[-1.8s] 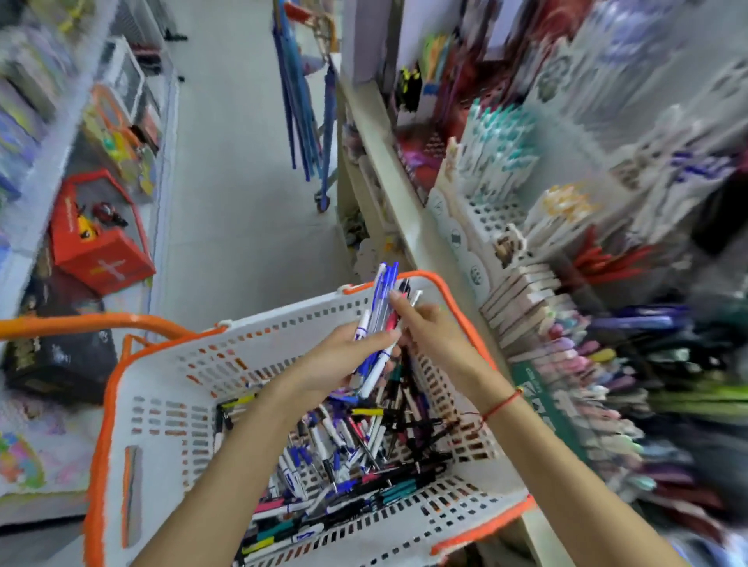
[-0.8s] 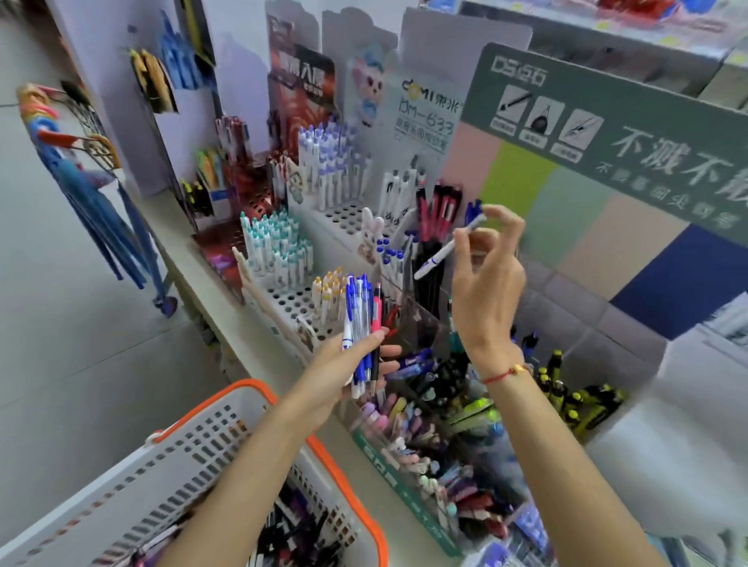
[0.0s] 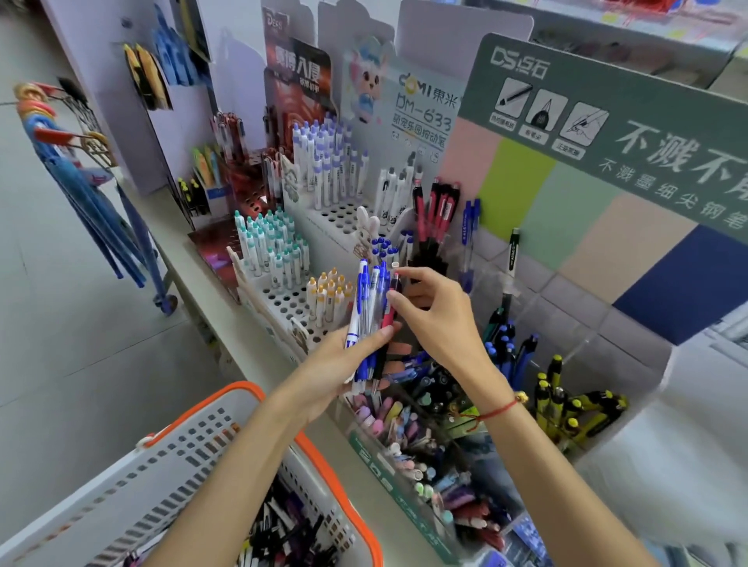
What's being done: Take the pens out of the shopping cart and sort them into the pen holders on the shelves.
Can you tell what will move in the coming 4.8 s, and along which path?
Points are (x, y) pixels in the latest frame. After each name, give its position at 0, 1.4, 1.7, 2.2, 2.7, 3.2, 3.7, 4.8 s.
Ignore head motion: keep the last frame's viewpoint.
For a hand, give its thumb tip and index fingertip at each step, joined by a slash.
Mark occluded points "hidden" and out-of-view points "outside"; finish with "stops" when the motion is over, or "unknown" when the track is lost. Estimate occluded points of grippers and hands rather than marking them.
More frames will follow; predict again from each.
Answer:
bunch of blue, white and pink pens: (368, 313) (385, 283) (407, 292) (408, 281) (359, 274) (355, 282) (375, 310) hidden
clear blue pen: hidden (503, 234) (491, 219) hidden hidden hidden hidden hidden
white pen with blue clip: hidden (394, 294) (417, 300) (426, 279) (460, 242) (401, 270) hidden hidden
white pen with blue clip: hidden (376, 261) (401, 277) (405, 268) (356, 274) (354, 282) (393, 282) (400, 272)
clear blue pen: hidden hidden hidden hidden (364, 268) (362, 281) hidden (350, 288)
left hand: (393, 324)/(403, 320) (402, 280)/(420, 281) (425, 292)/(443, 292) (427, 284)/(449, 285) (378, 286)/(397, 285) (351, 283)/(385, 295) (391, 277)/(416, 292) (351, 288)/(364, 284)
right hand: (389, 290)/(392, 268) (531, 205)/(559, 183) (490, 197)/(502, 174) (440, 228)/(435, 232) (479, 218)/(502, 199) (403, 247)/(408, 239) (426, 228)/(414, 226) (402, 261)/(400, 255)

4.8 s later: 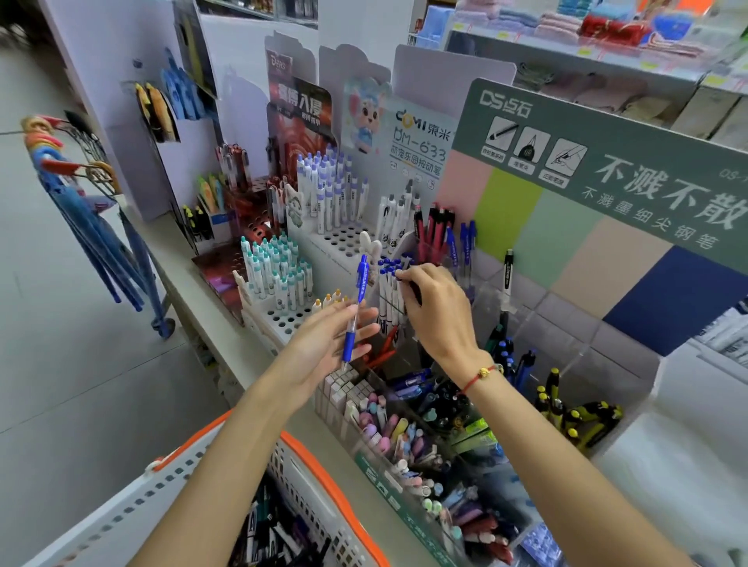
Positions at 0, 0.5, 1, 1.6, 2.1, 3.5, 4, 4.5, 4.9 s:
clear blue pen: (356, 309) (469, 277) (486, 245) (468, 253) hidden hidden hidden hidden hidden
left hand: (358, 309)/(369, 304) (435, 303)/(446, 290) (424, 289)/(453, 242) (405, 284)/(420, 258) (233, 446)/(245, 434) outside outside outside outside
right hand: (404, 282)/(402, 276) (489, 250)/(501, 233) (484, 224)/(491, 214) (469, 259)/(464, 230) (290, 439)/(277, 434) outside outside outside outside

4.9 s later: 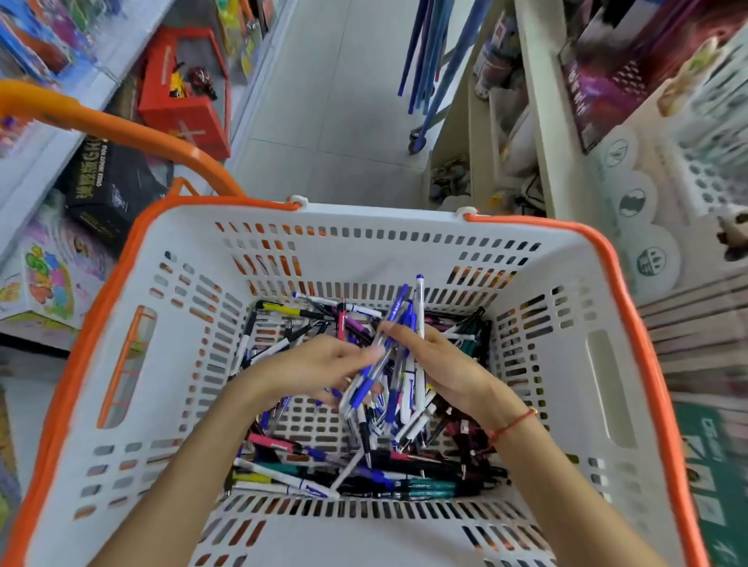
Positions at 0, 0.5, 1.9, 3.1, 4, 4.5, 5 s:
bunch of blue and white pens: (395, 348) (412, 344) (416, 354) (396, 351) (387, 351) (381, 348) (377, 350)
left hand: (386, 342)/(388, 370) (384, 354)/(401, 337) (379, 348)/(386, 347) (399, 346)/(394, 370) (398, 343)/(407, 356) (399, 361)/(408, 368) (387, 385)/(404, 368)
right hand: (381, 322)/(370, 345) (413, 298)/(401, 315) (406, 309)/(395, 326) (390, 307)/(384, 330) (393, 304)/(397, 292) (379, 302)/(364, 302) (395, 322)/(356, 339)

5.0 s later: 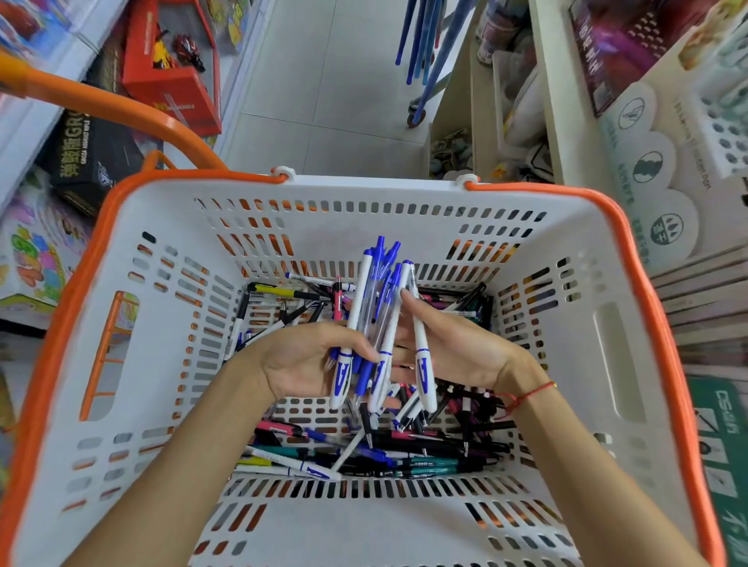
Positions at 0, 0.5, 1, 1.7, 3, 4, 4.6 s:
bunch of blue and white pens: (376, 327) (384, 331) (625, 224) outside outside outside outside
white pen with blue clip: (421, 345) (414, 327) (665, 259) hidden hidden hidden hidden
left hand: (386, 363)/(405, 346) (409, 335)/(418, 353) (704, 253)/(640, 280) outside outside outside outside
right hand: (395, 298)/(353, 316) (392, 295)/(423, 347) (665, 220)/(675, 268) unknown

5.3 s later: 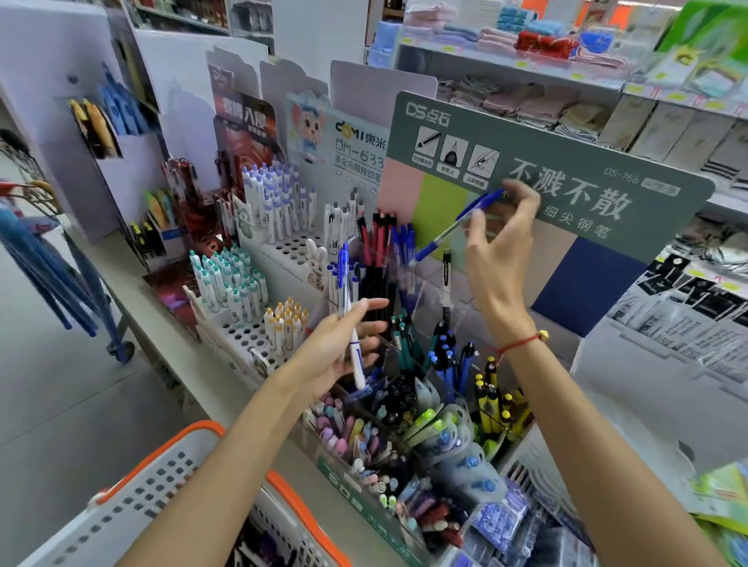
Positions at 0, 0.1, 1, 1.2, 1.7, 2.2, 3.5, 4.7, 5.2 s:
clear blue pen: (344, 286) (351, 282) (446, 236) (413, 254) hidden hidden hidden hidden hidden
white pen with blue clip: (353, 333) (349, 335) (348, 308) (346, 314) (368, 280) (357, 287) hidden hidden hidden
left hand: (369, 301)/(391, 302) (371, 305)/(391, 309) (353, 286)/(374, 284) (352, 292)/(371, 290) (364, 299)/(364, 278) (317, 339)/(340, 293) outside/(115, 535) outside outside
right hand: (478, 210)/(495, 186) (461, 214)/(480, 177) (454, 203)/(453, 176) (415, 228)/(417, 212) (391, 246)/(389, 231) (363, 256)/(372, 244) (192, 540)/(187, 542) outside outside

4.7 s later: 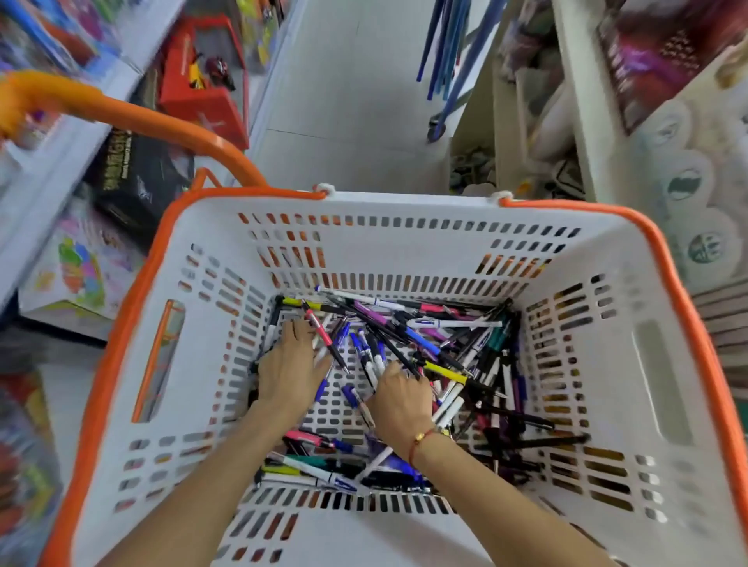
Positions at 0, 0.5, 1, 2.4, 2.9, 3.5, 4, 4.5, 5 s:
bunch of white, black and blue pens: hidden (402, 366) (443, 331) (449, 317) (448, 327) (443, 325) (420, 345) (437, 354) (446, 349)
small bunch of white and blue pens: hidden hidden (373, 339) (342, 316) (376, 359) (348, 309) (334, 303) (325, 319) (359, 350)
left hand: (331, 348)/(307, 322) (335, 367)/(333, 379) (386, 340)/(400, 317) (347, 315)/(367, 309) (388, 352)/(404, 354) (384, 315)/(374, 336) (356, 295)/(359, 325) (350, 303)/(357, 331) (402, 346)/(404, 363)
right hand: (370, 387)/(393, 367) (396, 384)/(408, 370) (424, 334)/(418, 349) (417, 329)/(412, 329) (422, 360)/(437, 378) (426, 315)/(423, 329) (394, 343)/(381, 349) (398, 377)/(401, 386) (431, 321)/(416, 338)

